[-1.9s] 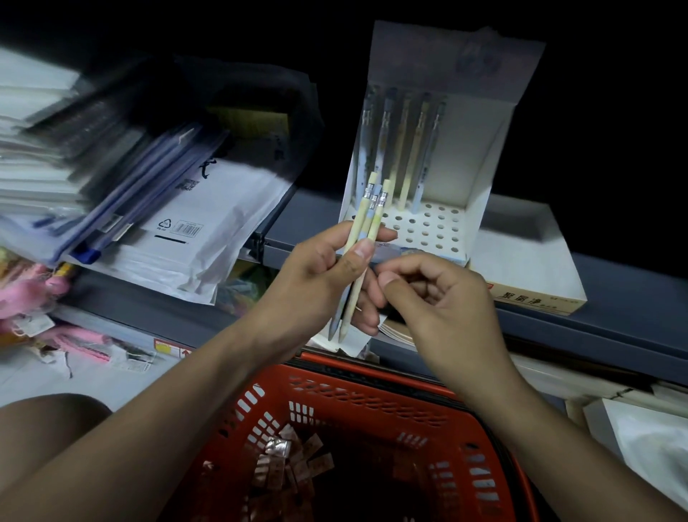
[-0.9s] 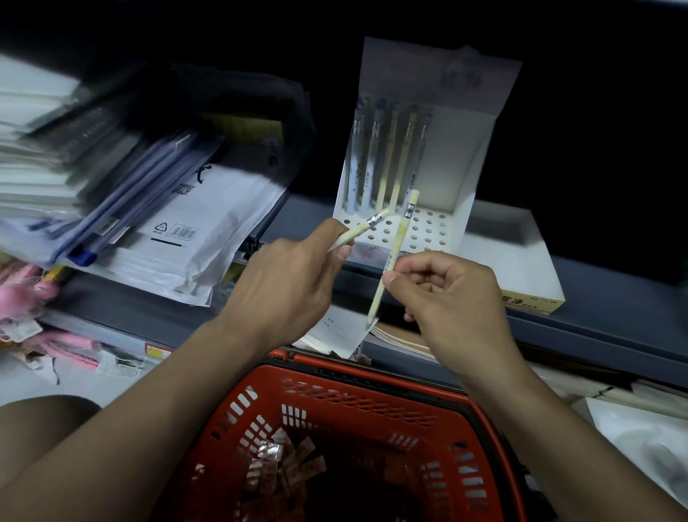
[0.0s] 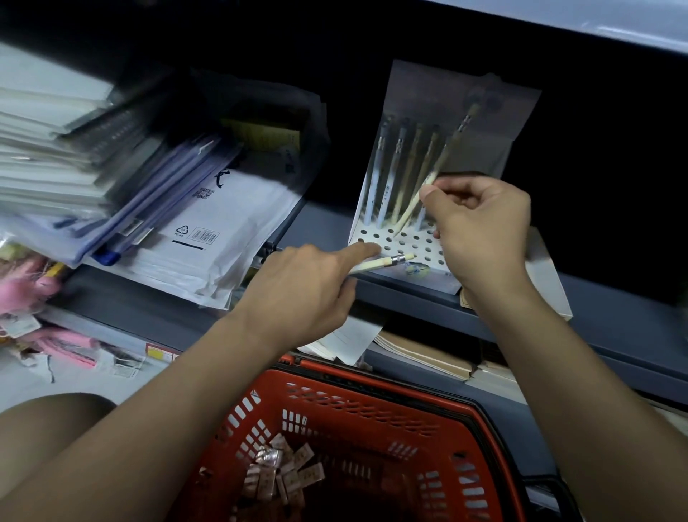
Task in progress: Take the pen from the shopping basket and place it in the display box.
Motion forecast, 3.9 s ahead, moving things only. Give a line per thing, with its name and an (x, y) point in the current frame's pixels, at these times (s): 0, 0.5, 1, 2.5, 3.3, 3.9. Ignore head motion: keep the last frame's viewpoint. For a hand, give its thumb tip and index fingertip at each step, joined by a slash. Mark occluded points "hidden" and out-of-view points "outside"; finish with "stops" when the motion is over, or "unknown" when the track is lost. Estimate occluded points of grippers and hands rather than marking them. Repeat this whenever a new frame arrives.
pale yellow pen: (434, 172) (418, 171) (407, 180) stops
light blue pen: hidden hidden hidden (376, 271) (399, 267) (405, 262)
left hand: (355, 270)/(382, 233) (356, 268)/(382, 234) (357, 268)/(382, 233) (379, 258)/(394, 266) (368, 252)/(388, 257) (382, 288)/(380, 290)
right hand: (425, 185)/(429, 186) (413, 183)/(413, 186) (404, 202)/(403, 210) (376, 287)/(379, 286) (393, 270)/(397, 275) (398, 268)/(403, 272)

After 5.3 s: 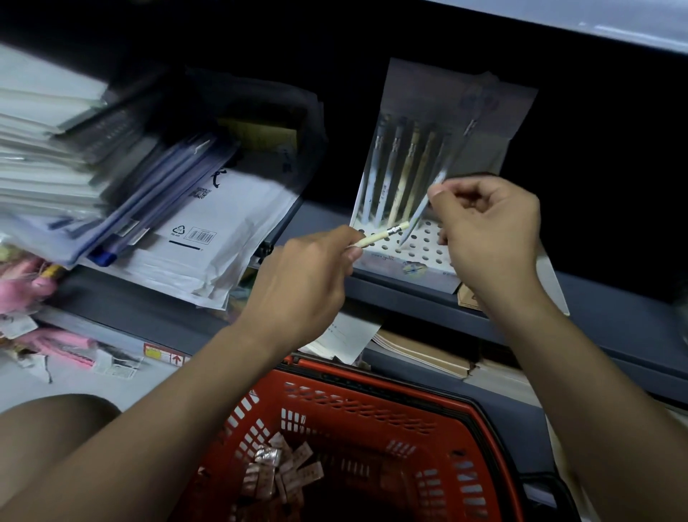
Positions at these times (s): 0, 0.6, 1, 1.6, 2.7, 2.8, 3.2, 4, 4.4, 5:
light blue pen: (437, 183) (431, 170) (419, 182) stops
pale yellow pen: (360, 244) (357, 247) (357, 247) (357, 241) (388, 277) (389, 278) (392, 281) (449, 202) (447, 170) (435, 181)
left hand: (352, 245)/(356, 253) (350, 248)/(355, 253) (349, 247)/(354, 250) (349, 243)/(358, 247) (382, 277)/(397, 271) (384, 278)/(399, 271) (388, 273)/(398, 268) (351, 266)/(366, 237) stops
right hand: (435, 184)/(436, 191) (430, 173)/(425, 187) (419, 194)/(417, 204) (427, 218)/(418, 226) (385, 303)/(387, 305) (386, 303)/(388, 305) (388, 300)/(389, 305) (440, 212)/(445, 219) (443, 183)/(444, 197) (434, 196)/(433, 206)

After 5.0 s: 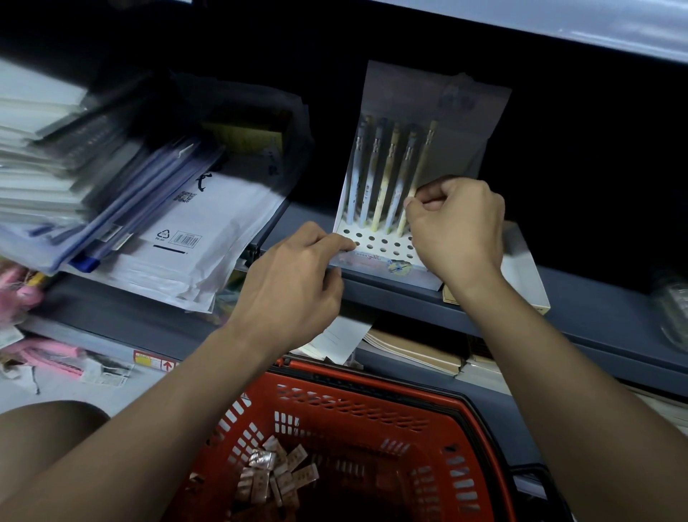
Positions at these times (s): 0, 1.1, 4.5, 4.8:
right hand: (416, 195)/(415, 204) (419, 249)/(416, 235) (406, 442)/(388, 479) (407, 432)/(397, 466)

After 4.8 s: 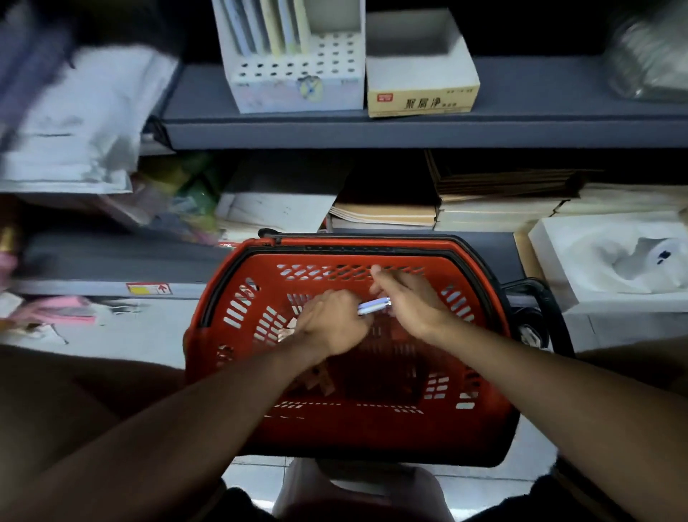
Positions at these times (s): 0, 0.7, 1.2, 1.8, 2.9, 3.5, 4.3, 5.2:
yellow patterned pen: hidden hidden (209, 21) outside outside outside outside outside
lavender pen: (369, 308) (333, 180) (237, 59) (208, 42) (190, 70) (227, 113) (235, 130) (230, 125)
lavender pen: hidden hidden (231, 57) (205, 38) (185, 68) (224, 112) (231, 128) (226, 123)
light blue pen: (367, 311) (329, 180) (227, 66) (199, 51) (179, 71) (219, 117) (225, 131) (222, 126)
left hand: (368, 305)/(354, 315) (337, 190)/(323, 184) (247, 67)/(261, 91) (210, 40)/(240, 69) (235, 71)/(231, 86) (221, 121)/(232, 64) (222, 145)/(229, 69) (217, 134)/(229, 67)
right hand: (370, 264)/(372, 298) (344, 129)/(364, 173) (289, 76)/(286, 78) (235, 87)/(225, 81) (225, 58)/(225, 43) outside (235, 26)/(237, 26) (248, 33)/(240, 37)

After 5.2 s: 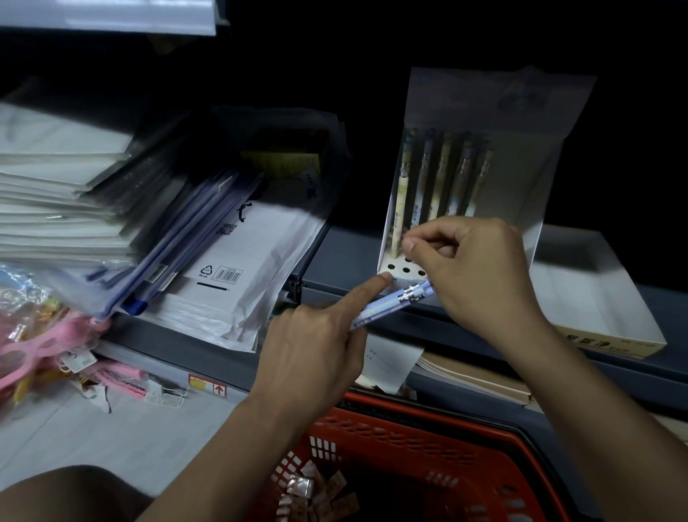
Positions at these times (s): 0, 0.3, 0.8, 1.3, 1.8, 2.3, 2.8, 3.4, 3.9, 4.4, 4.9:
lavender pen: (371, 316) (359, 286) (372, 261) (390, 270) (402, 273) (419, 253) (418, 249) (460, 208) (448, 196) (423, 201) (418, 205)
lavender pen: (368, 313) (354, 282) (360, 258) (375, 263) (356, 264) (359, 274) (364, 273) (385, 310) stops
light blue pen: (362, 315) (348, 288) (350, 266) (363, 272) (346, 272) (350, 280) (354, 281) (376, 314) stops
left hand: (355, 321)/(385, 265) (372, 285)/(372, 292) (366, 265)/(391, 266) (381, 274)/(408, 271) (363, 268)/(388, 268) (397, 294)/(390, 298) (395, 290)/(398, 294) (365, 315)/(398, 266) stops
right hand: (410, 240)/(403, 243) (425, 236)/(420, 241) (399, 292)/(393, 301) (395, 300)/(388, 302) (395, 293)/(398, 297) (410, 279)/(411, 281) (412, 270)/(413, 261) (450, 222)/(453, 217) (436, 218)/(437, 208) (417, 228)/(419, 225) (420, 238)/(415, 241)

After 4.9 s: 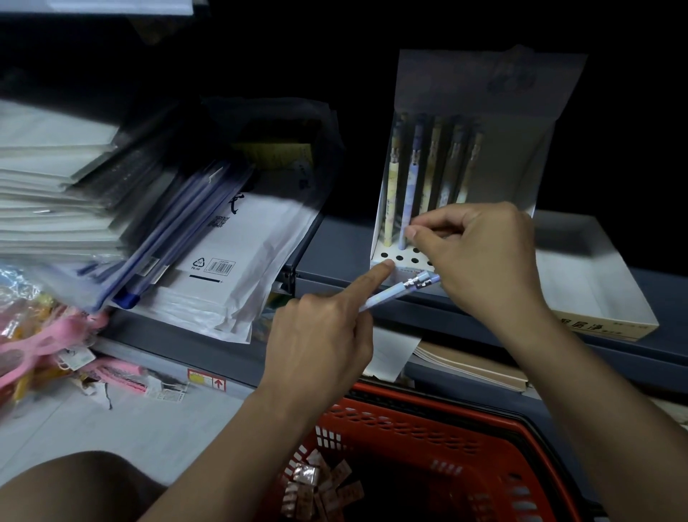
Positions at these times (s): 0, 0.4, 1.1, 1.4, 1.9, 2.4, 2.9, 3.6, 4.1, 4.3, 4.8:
lavender pen: (381, 299) (375, 286) (376, 263) (381, 265) (410, 258) (421, 240) (469, 194) (457, 181) (427, 194) stops
light blue pen: (370, 302) (366, 293) (353, 268) (354, 267) (353, 269) (359, 270) (377, 292) (373, 303) (373, 303) (373, 303) (365, 290)
left hand: (358, 304)/(387, 254) (379, 289)/(391, 261) (374, 266)/(378, 276) (377, 272)/(373, 273) (373, 266)/(381, 277) (378, 270)/(389, 288) (374, 294)/(391, 269) (362, 309)/(394, 253) (362, 310)/(392, 253) (362, 309)/(393, 251) (375, 286)/(395, 264)
right hand: (413, 226)/(408, 229) (431, 223)/(426, 225) (396, 283)/(388, 280) (397, 276)/(388, 274) (410, 249)/(412, 259) (405, 263)/(407, 255) (454, 209)/(463, 196) (447, 195)/(456, 188) (420, 218)/(426, 212) (419, 216)/(425, 212) (426, 223)/(426, 221)

